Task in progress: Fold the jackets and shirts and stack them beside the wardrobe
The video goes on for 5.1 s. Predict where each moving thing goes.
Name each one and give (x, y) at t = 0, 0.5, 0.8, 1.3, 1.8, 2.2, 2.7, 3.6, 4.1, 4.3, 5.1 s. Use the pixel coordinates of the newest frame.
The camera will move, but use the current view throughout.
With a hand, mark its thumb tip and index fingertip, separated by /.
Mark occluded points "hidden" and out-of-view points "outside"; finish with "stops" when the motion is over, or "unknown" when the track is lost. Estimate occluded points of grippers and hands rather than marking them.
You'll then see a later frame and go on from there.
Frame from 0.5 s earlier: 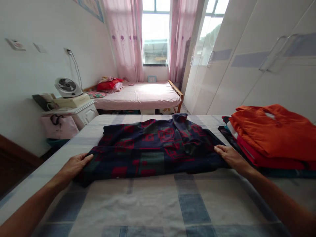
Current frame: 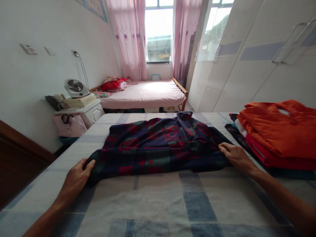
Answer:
navy, red and green patterned shirt: (158, 146) (160, 144) (162, 147) (161, 148) (159, 149) (162, 148) (159, 150) (157, 145) (166, 142) (162, 147) (161, 147)
left hand: (97, 161)/(96, 161) (78, 140)/(78, 137) (85, 177)/(92, 169) (80, 178)/(83, 177) (110, 136)/(106, 137) (106, 130)/(106, 131) (116, 143)/(118, 138) (185, 114)/(182, 113) (142, 118)/(140, 112) (126, 151)/(125, 142) (111, 164)/(122, 161)
right hand: (220, 146)/(218, 149) (220, 148)/(218, 149) (220, 148)/(219, 149) (219, 149)/(218, 149) (209, 143)/(208, 139) (207, 147)/(206, 143) (208, 146)/(205, 142) (206, 150)/(200, 149) (206, 150)/(201, 150) (206, 150)/(201, 150) (210, 152)/(207, 152)

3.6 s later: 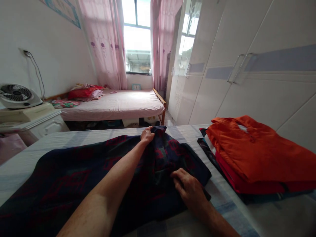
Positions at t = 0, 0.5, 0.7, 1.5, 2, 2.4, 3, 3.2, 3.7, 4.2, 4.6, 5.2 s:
navy, red and green patterned shirt: (116, 179) (118, 182) (115, 186) (111, 189) (115, 190) (118, 185) (120, 182) (117, 184) (119, 193) (118, 192) (118, 192) (115, 190)
left hand: (156, 130)/(154, 128) (75, 150)/(78, 138) (42, 211)/(51, 190) outside/(30, 234) (25, 236)/(58, 214) (100, 165)/(108, 158) (64, 158)/(79, 147) (64, 156)/(72, 152) (21, 196)/(42, 190) (17, 176)/(43, 165) (46, 168)/(49, 167) (73, 182)/(77, 169)
right hand: (176, 179)/(170, 179) (176, 179)/(170, 179) (175, 179)/(170, 179) (179, 183)/(176, 182) (178, 185)/(171, 182) (175, 169)/(168, 167) (158, 135)/(162, 130) (158, 133)/(158, 133) (174, 160)/(170, 158) (169, 143)/(164, 142) (150, 146)/(151, 147) (155, 139)/(153, 138)

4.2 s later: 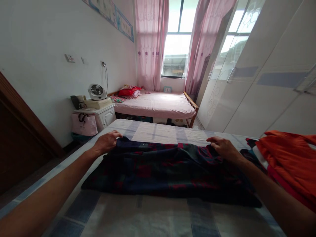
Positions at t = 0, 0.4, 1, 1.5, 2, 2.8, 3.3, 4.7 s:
navy, red and green patterned shirt: (168, 170) (164, 171) (164, 168) (163, 169) (164, 170) (161, 171) (157, 168) (173, 170)
left hand: (116, 139)/(124, 137) (124, 140)/(123, 140) (139, 153)/(138, 146) (138, 154)/(138, 146) (138, 153)/(138, 146) (138, 154)/(138, 146) (136, 155)/(138, 149) (149, 135)/(147, 127)
right hand: (211, 145)/(205, 143) (190, 144)/(190, 145) (199, 138)/(196, 137) (195, 145)/(197, 149) (202, 143)/(200, 144) (199, 142)/(197, 142) (209, 160)/(196, 154) (216, 156)/(212, 156)

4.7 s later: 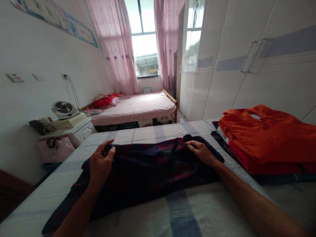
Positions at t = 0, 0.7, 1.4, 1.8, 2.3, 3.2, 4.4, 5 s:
right hand: (188, 145)/(185, 146) (184, 137)/(185, 141) (180, 145)/(177, 145) (177, 144)/(177, 146) (171, 143)/(168, 141) (181, 157)/(178, 151) (167, 169)/(159, 160) (166, 167)/(160, 157)

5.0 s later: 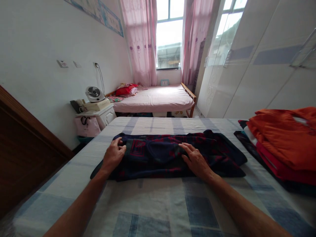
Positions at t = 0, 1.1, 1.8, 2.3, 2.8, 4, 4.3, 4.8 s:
navy, red and green patterned shirt: (165, 155) (166, 155) (136, 152) (139, 157) (142, 148) (174, 178) (175, 181) (179, 176)
left hand: (128, 145)/(126, 137) (178, 160)/(175, 150) (149, 146)/(157, 145) (112, 183)/(114, 179) (122, 141)/(126, 138) (149, 153)/(151, 154) (144, 154)/(144, 153) (149, 160)/(144, 164)
right hand: (184, 154)/(179, 145) (225, 151)/(229, 153) (138, 117)/(142, 117) (156, 131)/(159, 132) (155, 128)/(157, 128) (183, 139)/(182, 139) (185, 142)/(185, 139) (187, 146)/(186, 140)

